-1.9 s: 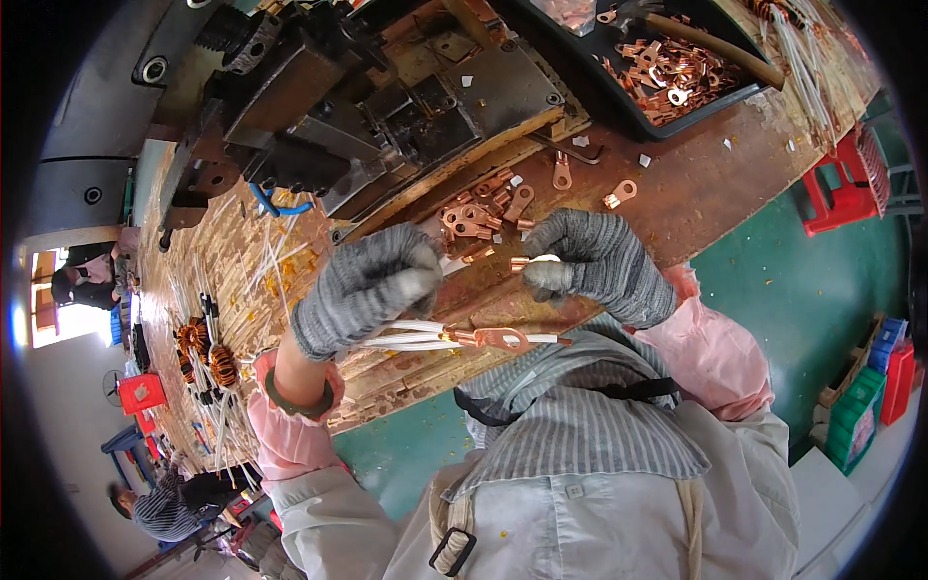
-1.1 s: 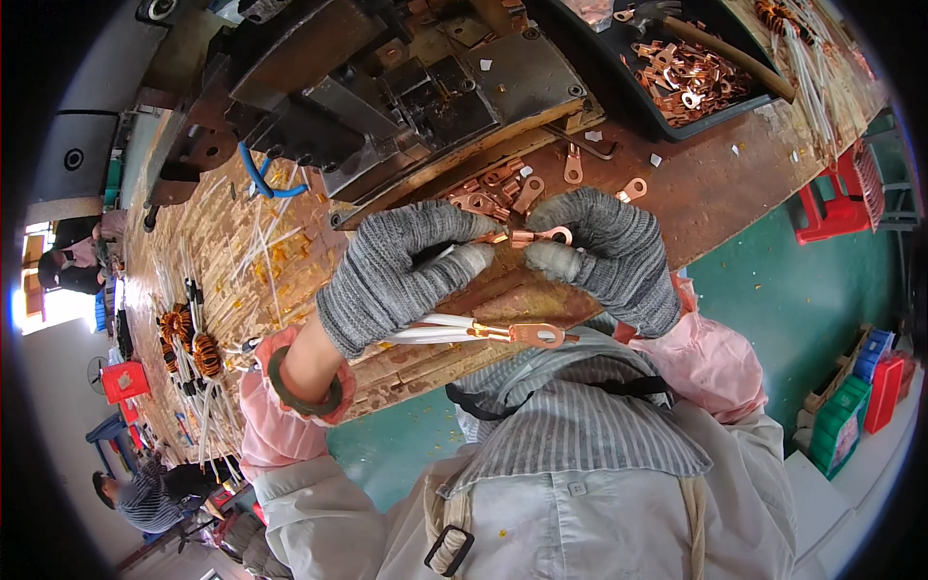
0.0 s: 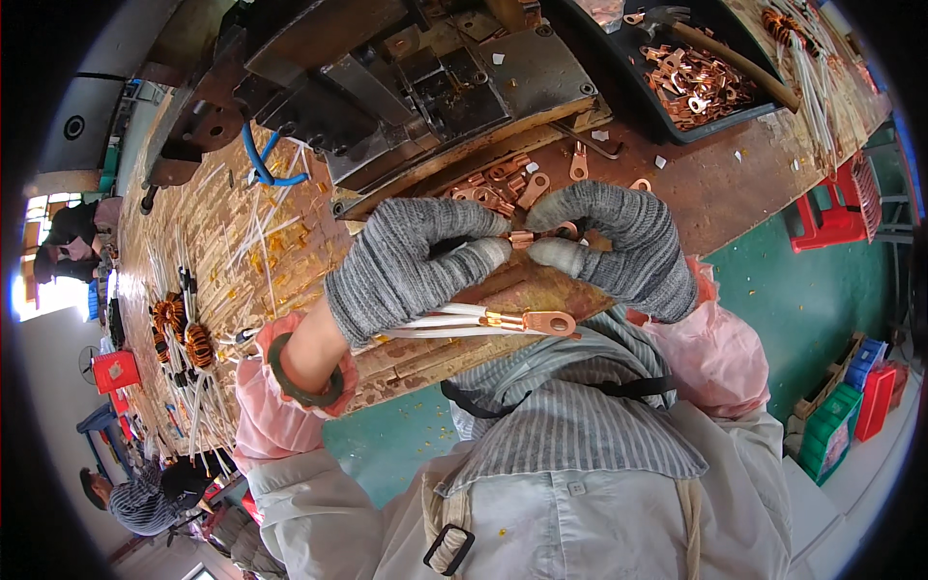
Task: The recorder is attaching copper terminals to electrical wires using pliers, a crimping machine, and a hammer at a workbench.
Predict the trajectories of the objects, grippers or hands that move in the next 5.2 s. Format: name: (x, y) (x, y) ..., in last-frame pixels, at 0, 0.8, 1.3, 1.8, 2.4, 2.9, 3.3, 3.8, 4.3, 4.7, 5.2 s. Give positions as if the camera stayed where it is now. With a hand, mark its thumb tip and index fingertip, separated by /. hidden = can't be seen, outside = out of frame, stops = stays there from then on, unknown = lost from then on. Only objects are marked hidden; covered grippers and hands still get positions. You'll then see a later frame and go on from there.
copper-wound toroidal coil with white wire leads: (406, 326) (406, 327) (411, 328) (408, 329) (406, 329) (395, 321) (394, 320) (367, 302) (354, 309) (362, 299) (345, 305)
copper ring terminal: (539, 235) (539, 227) (534, 228) (536, 234) (529, 248) (517, 252) (513, 245) (512, 227) (506, 217) (503, 215) (494, 204)
left hand: (493, 254)/(495, 232) (488, 272)/(496, 225) (477, 262)/(477, 236) (483, 266)/(483, 248) (490, 270)/(491, 246) (487, 276)/(490, 255) (464, 270)/(453, 257) (387, 326)/(375, 243) (356, 336)/(348, 287) (348, 318)/(349, 279) (333, 345)/(291, 307)
right hand: (536, 255)/(537, 219) (541, 244)/(531, 221) (541, 241)/(528, 217) (544, 255)/(530, 223) (541, 263)/(531, 235) (529, 268)/(520, 245) (528, 253)/(520, 237) (525, 230)/(515, 213) (525, 214)/(511, 204) (523, 213)/(511, 198) (512, 203)/(504, 190)

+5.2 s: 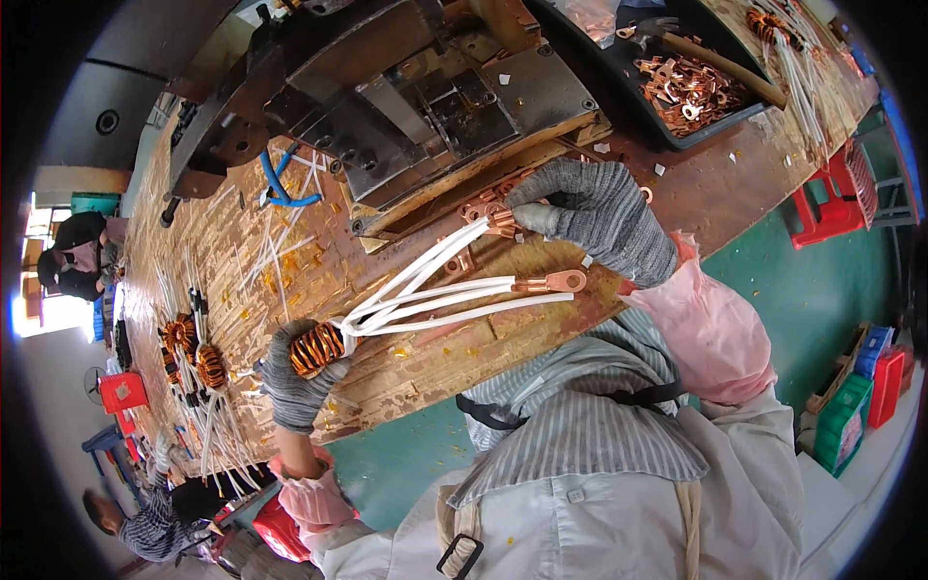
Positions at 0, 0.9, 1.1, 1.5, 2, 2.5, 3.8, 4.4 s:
copper-wound toroidal coil with white wire leads: (365, 319) (309, 315) (300, 306) (276, 293) (288, 301) (299, 336) (305, 340) (296, 320)
copper ring terminal: (508, 217) (456, 164) (449, 153) (442, 133) (445, 166) (480, 204) (466, 167) (452, 146)
left hand: (351, 361)/(308, 324) (295, 382)/(242, 363) (275, 379)/(225, 351) (251, 368)/(206, 333) (251, 386)/(196, 343) (271, 409)/(210, 377) (288, 418)/(225, 388) (278, 405)/(216, 376)
right hand: (525, 216)/(516, 204) (481, 159)/(467, 148) (471, 144)/(460, 136) (456, 120)/(441, 114) (473, 159)/(446, 145) (452, 233)/(462, 185) (502, 162)/(492, 144) (483, 130)/(464, 125)

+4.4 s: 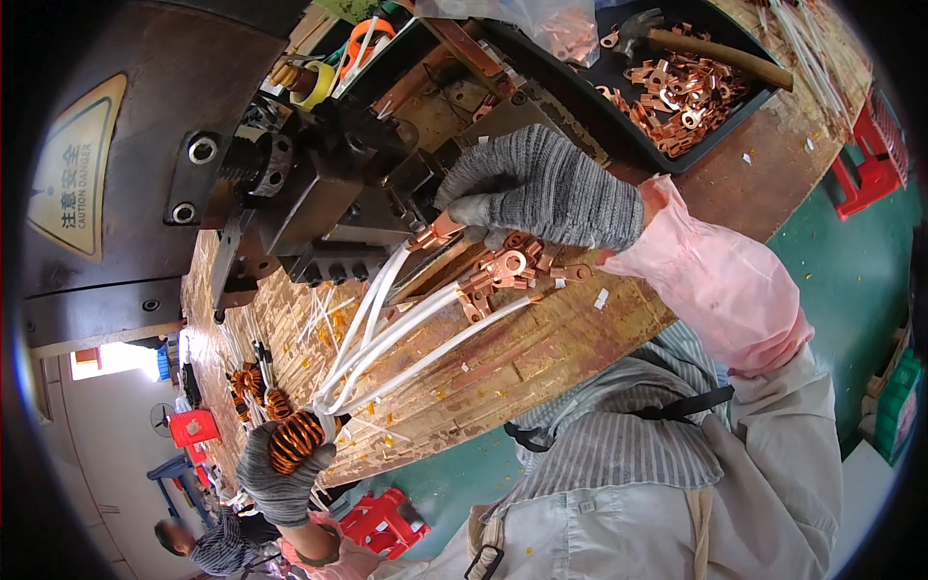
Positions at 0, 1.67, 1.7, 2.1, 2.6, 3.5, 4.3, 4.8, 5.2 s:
copper-wound toroidal coil with white wire leads: (336, 389) (313, 383) (313, 383) (311, 385) (318, 384) (431, 406) (440, 389) (479, 397) (478, 392)
copper ring terminal: (439, 229) (420, 209) (420, 209) (420, 205) (423, 203) (556, 393) (575, 349) (570, 339) (563, 331)
left hand: (333, 447)/(281, 426) (307, 447)/(259, 421) (308, 447)/(259, 421) (309, 447)/(259, 420) (315, 443)/(265, 423) (409, 421)/(373, 394) (435, 388)/(410, 356) (511, 371)/(505, 352) (507, 362)/(503, 345)
right hand: (463, 209)/(449, 203) (423, 195)/(418, 188) (421, 193)/(418, 187) (464, 144)/(461, 136) (554, 146)/(545, 149) (553, 407)/(553, 390) (602, 344)/(579, 331) (595, 333)/(583, 320) (586, 328)/(574, 310)

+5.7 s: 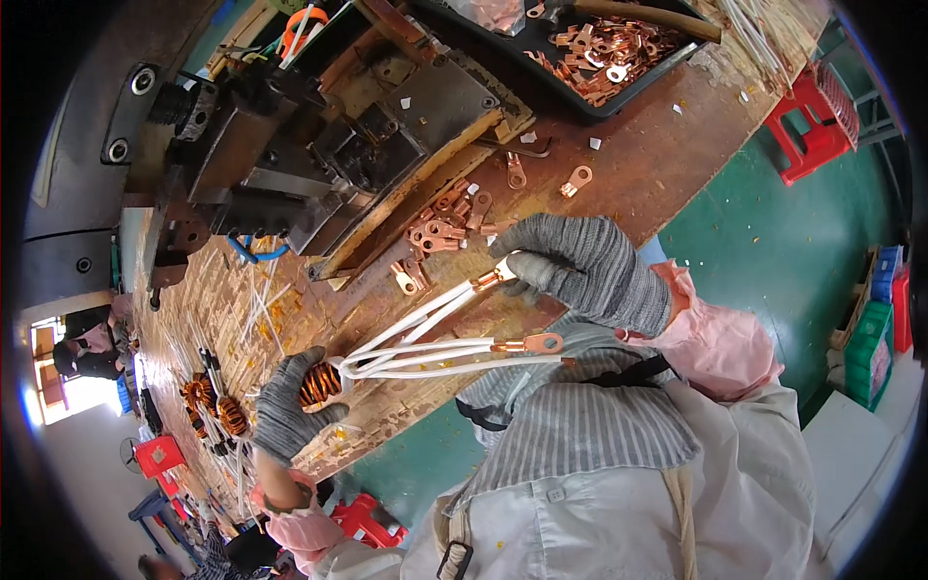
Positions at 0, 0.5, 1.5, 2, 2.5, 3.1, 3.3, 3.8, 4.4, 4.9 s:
copper-wound toroidal coil with white wire leads: (362, 362) (381, 341) (408, 307) (395, 311) (388, 308) (384, 312) (386, 305) (387, 306) (395, 309) (405, 324)
copper ring terminal: (496, 274) (477, 161) (460, 111) (457, 111) (455, 117) (441, 97) (445, 103) (446, 94) (456, 103) (491, 121)
claw hammer with wooden handle: (632, 10) (632, 10) (610, 11) (561, 54) (536, 87) outside (538, 75) (550, 38) outside (621, 24)
left hand: (348, 409)/(318, 358) (380, 399)/(339, 381) (412, 379)/(377, 345) (398, 392)/(365, 348) (392, 392)/(356, 346) (385, 386)/(353, 338) (387, 386)/(351, 338) (389, 384)/(352, 341) (393, 385)/(361, 348) (396, 386)/(371, 366)
right hand: (520, 266)/(504, 252) (490, 138)/(478, 134) (646, 27)/(652, 7) (622, 84)/(627, 43) (598, 107)/(613, 79) (614, 59)/(625, 28) (596, 98)/(610, 74) (606, 87)/(623, 65) (613, 37)/(629, 44) (530, 90)/(529, 130)

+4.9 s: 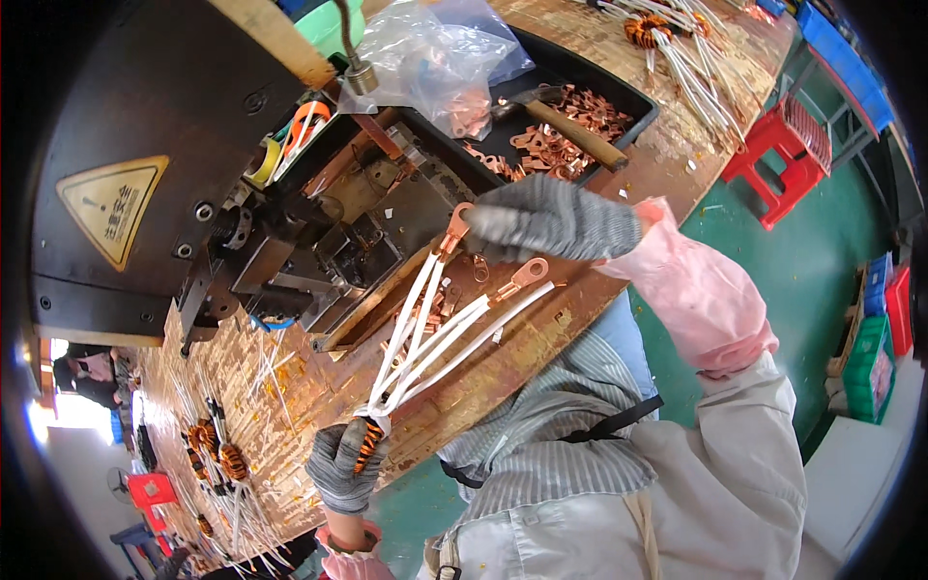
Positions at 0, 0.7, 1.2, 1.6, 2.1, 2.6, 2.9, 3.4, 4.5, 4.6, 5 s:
copper-wound toroidal coil with white wire leads: (389, 389) (401, 382) (401, 377) (410, 381) (412, 380) (399, 371) stops
copper ring terminal: (455, 229) (477, 254) (479, 253) (476, 259) (470, 275) (480, 252) (473, 231) (472, 232) (467, 230) (465, 231) (457, 225)
left hand: (384, 441)/(362, 422) (389, 433)/(369, 410) (385, 430)/(369, 407) (387, 431)/(376, 406) (387, 431)/(377, 404) (385, 425)/(365, 396) (383, 423)/(362, 395) (381, 421)/(366, 394) (380, 421)/(358, 391) stops
right hand: (474, 212)/(484, 235) (488, 228)/(506, 266) (492, 230)/(503, 259) (477, 229)/(468, 257) (455, 246)/(462, 279) (501, 224)/(478, 250) (560, 250)/(510, 262) (534, 244)/(493, 286) (506, 287)/(468, 316) (502, 280)/(453, 312) (500, 293)/(450, 299)

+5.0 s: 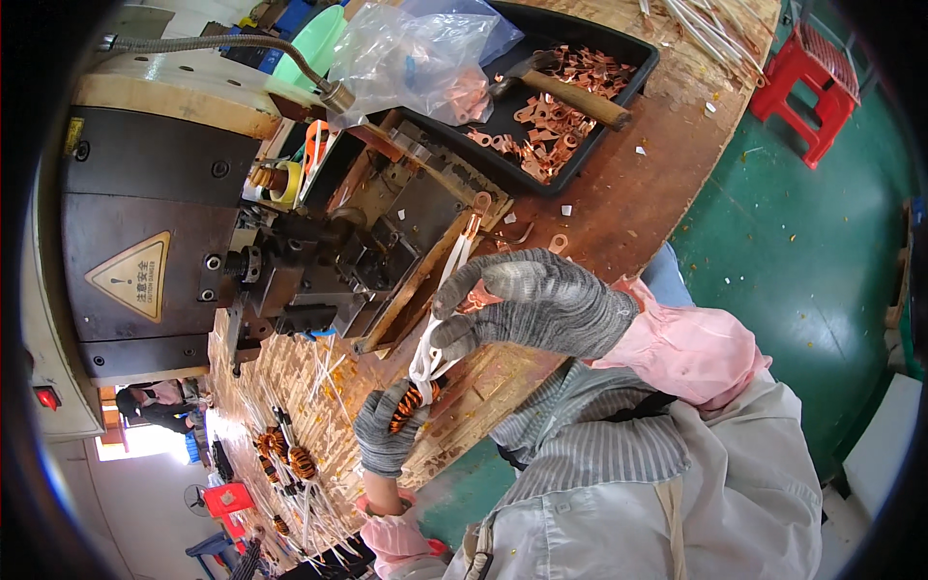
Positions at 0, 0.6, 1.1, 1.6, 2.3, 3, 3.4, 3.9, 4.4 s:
copper-wound toroidal coil with white wire leads: (425, 362) (424, 360) (424, 358) (407, 365) (409, 374) (396, 382) (392, 383) (396, 375) (391, 383)
copper ring terminal: (478, 212) (482, 213) (487, 204) (492, 231) (481, 232) (467, 246) (465, 258) (471, 248) (458, 263)
claw hammer with wooden handle: (563, 93) (563, 93) (563, 93) (563, 93) (549, 91) (489, 191) (481, 182) (466, 145) (414, 75)
left hand: (426, 410)/(402, 385) (431, 410)/(406, 384) (434, 415)/(401, 386) (401, 423)/(383, 384) (391, 423)/(371, 389) (382, 420)/(366, 391) stops
right hand: (494, 285)/(450, 297) (480, 262)/(437, 279) (488, 224)/(471, 239) (456, 183)/(461, 196) (560, 102)/(584, 76) (561, 194)/(542, 153) (547, 181)/(533, 144) (523, 166)/(519, 123) (499, 148)/(506, 83)

